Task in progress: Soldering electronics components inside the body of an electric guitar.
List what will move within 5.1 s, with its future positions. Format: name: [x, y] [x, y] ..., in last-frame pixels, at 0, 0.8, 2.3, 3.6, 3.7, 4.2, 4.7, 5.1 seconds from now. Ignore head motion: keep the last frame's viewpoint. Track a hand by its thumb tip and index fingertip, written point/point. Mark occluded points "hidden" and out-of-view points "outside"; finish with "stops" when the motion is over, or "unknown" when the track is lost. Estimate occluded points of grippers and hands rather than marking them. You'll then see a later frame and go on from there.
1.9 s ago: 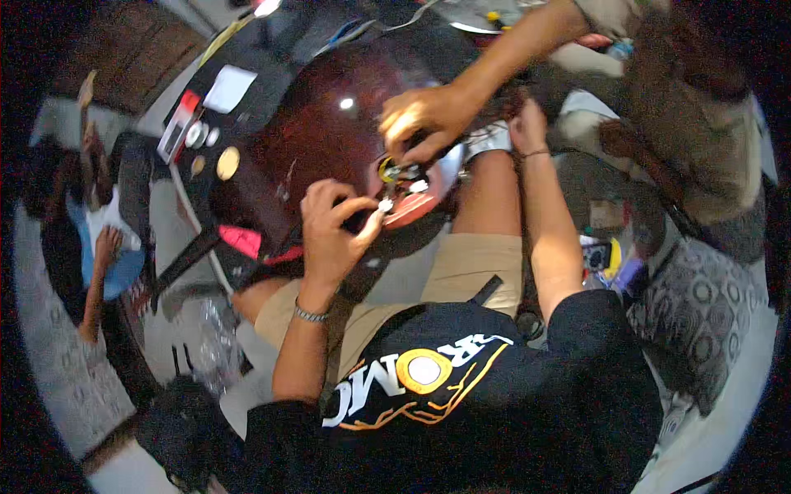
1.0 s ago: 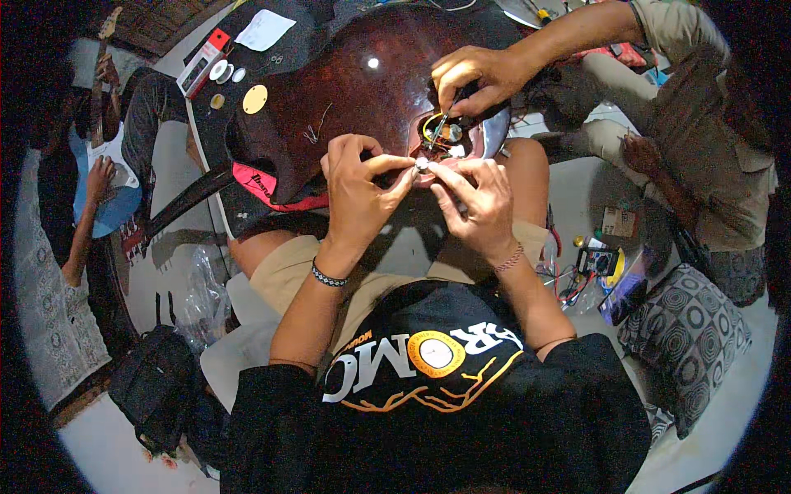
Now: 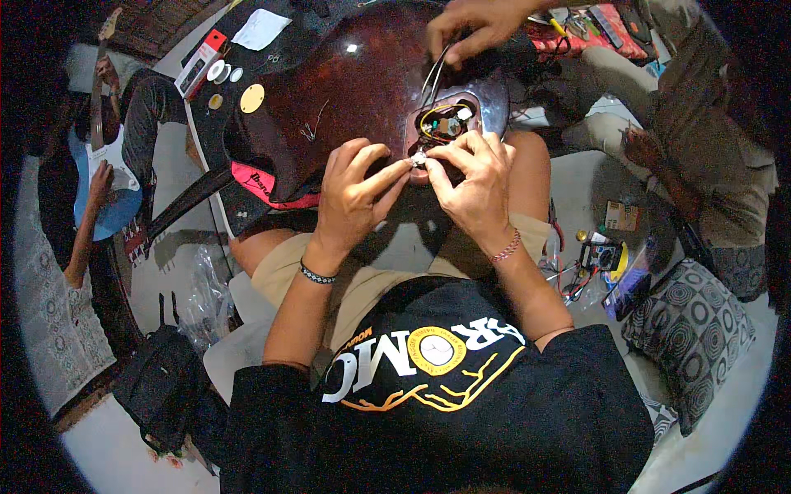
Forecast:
left hand: [400, 177]/[403, 160] [404, 173]/[406, 155] [409, 165]/[403, 155] stops
right hand: [430, 164]/[432, 156] [432, 164]/[431, 154] [431, 167]/[432, 148] [428, 159]/[431, 154] [427, 159]/[430, 154] [431, 158]/[435, 153] [599, 84]/[575, 72] [623, 84]/[586, 72]

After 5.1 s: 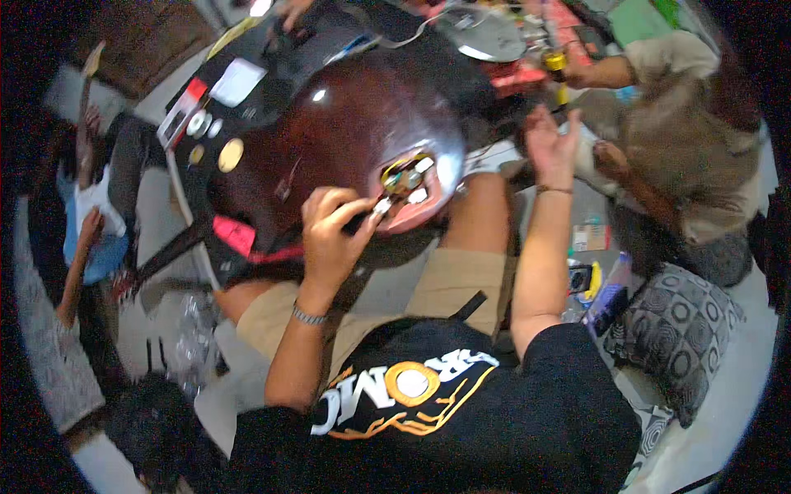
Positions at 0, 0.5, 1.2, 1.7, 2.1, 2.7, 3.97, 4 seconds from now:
yellow-handled soldering iron: [555, 61] [568, 84] [477, 205] [462, 215] [455, 216] stops
right hand: [575, 110]/[539, 103] [580, 97]/[562, 101] [536, 202]/[517, 183] [511, 209]/[499, 193] [511, 209]/[496, 198] [499, 203]/[496, 197] [490, 203]/[490, 199] [491, 203]/[489, 200]

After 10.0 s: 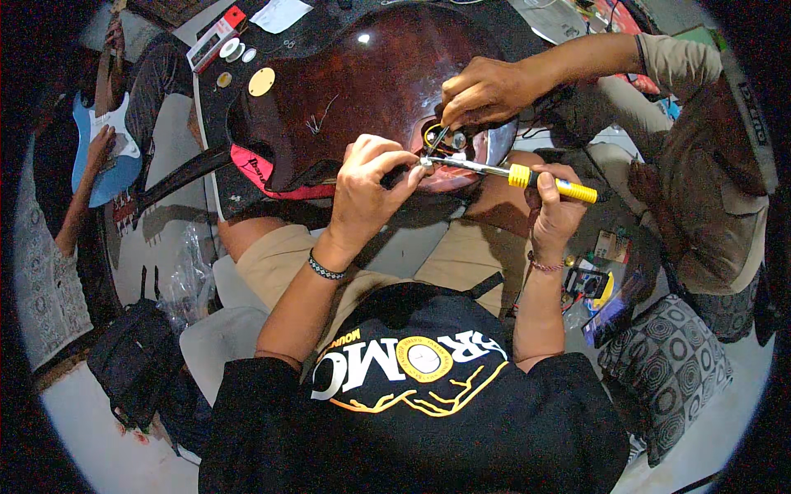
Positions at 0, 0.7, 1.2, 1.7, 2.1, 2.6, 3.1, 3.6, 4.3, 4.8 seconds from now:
yellow-handled soldering iron: [518, 175] [520, 174] [518, 174] [519, 174] [534, 175] [539, 177] [542, 179] [547, 187] [518, 168] [529, 171]
right hand: [540, 171]/[537, 167] [544, 169]/[540, 167] [541, 169]/[536, 165] [540, 169]/[536, 166] [562, 171]/[555, 167] [570, 173]/[557, 168] [569, 176]/[558, 170] [579, 185]/[565, 178] [546, 157]/[535, 160] [559, 162]/[544, 161]

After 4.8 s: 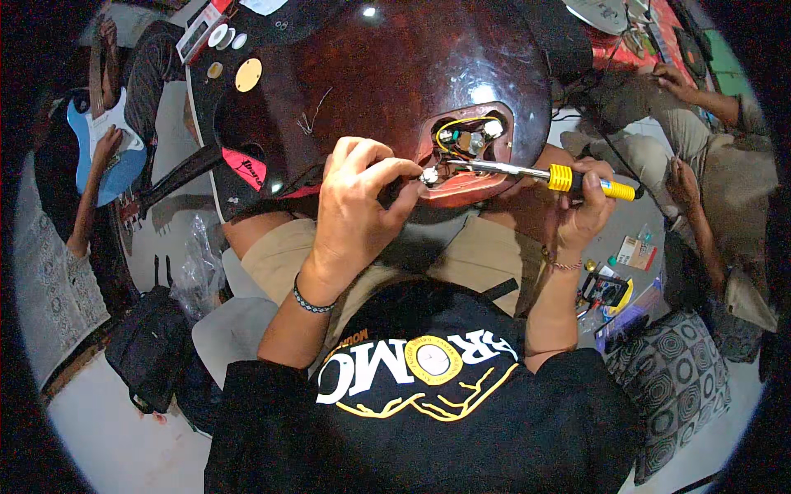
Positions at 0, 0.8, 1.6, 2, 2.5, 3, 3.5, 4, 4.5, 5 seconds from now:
yellow-handled soldering iron: [557, 178] [552, 179] [560, 174] [570, 177] [578, 174] [628, 53] [592, 24] [595, 24] [593, 25] [604, 22]
left hand: [413, 184]/[412, 167] [420, 179]/[417, 167] [405, 176]/[398, 163] [429, 176]/[425, 162] [413, 173]/[408, 166] [342, 236]/[331, 221] [302, 249]/[294, 239] [300, 248]/[291, 234] [305, 251]/[295, 234] [354, 217]/[338, 196]
right hand: [592, 172]/[575, 167] [586, 170]/[575, 167] [596, 165]/[585, 161] [605, 170]/[587, 166] [611, 168]/[596, 165] [648, 65]/[638, 61] [610, 22]/[599, 32] [619, 27]/[599, 35] [622, 35]/[597, 40] [621, 48]/[612, 59]

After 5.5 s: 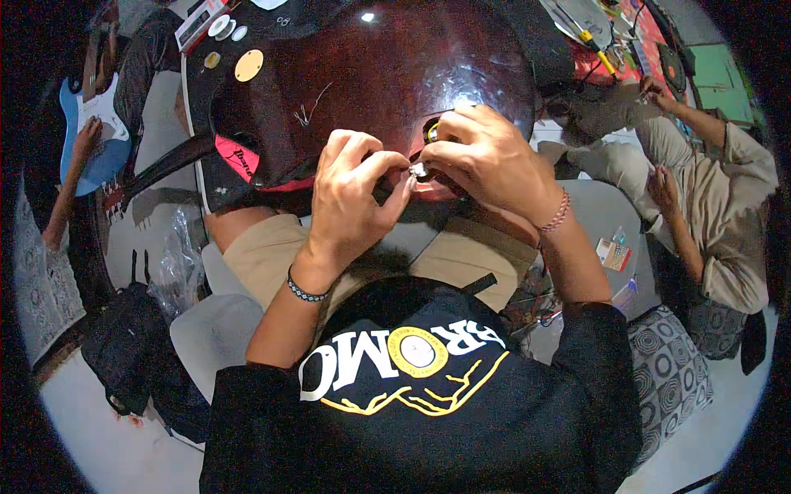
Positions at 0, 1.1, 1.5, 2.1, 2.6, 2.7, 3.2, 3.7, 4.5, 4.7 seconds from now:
small silver potentiometer: [418, 169] [418, 168] [422, 160] [423, 161] [435, 165] [434, 165] [437, 163] [433, 162] [425, 170] [426, 170]
left hand: [406, 178]/[401, 161] [416, 176]/[408, 159] [417, 172]/[407, 156] [418, 172]/[407, 157] [426, 178]/[425, 161] [430, 179]/[426, 160] [435, 176]/[424, 160] [430, 178]/[417, 163] [406, 180]/[410, 164] [403, 178]/[405, 161]
right hand: [438, 166]/[430, 151] [436, 167]/[430, 153] [436, 157]/[433, 146] [439, 162]/[437, 149] [450, 169]/[446, 152] [452, 167]/[449, 151] [455, 169]/[455, 154] [451, 170]/[449, 155] [475, 166]/[466, 147] [517, 152]/[520, 134]

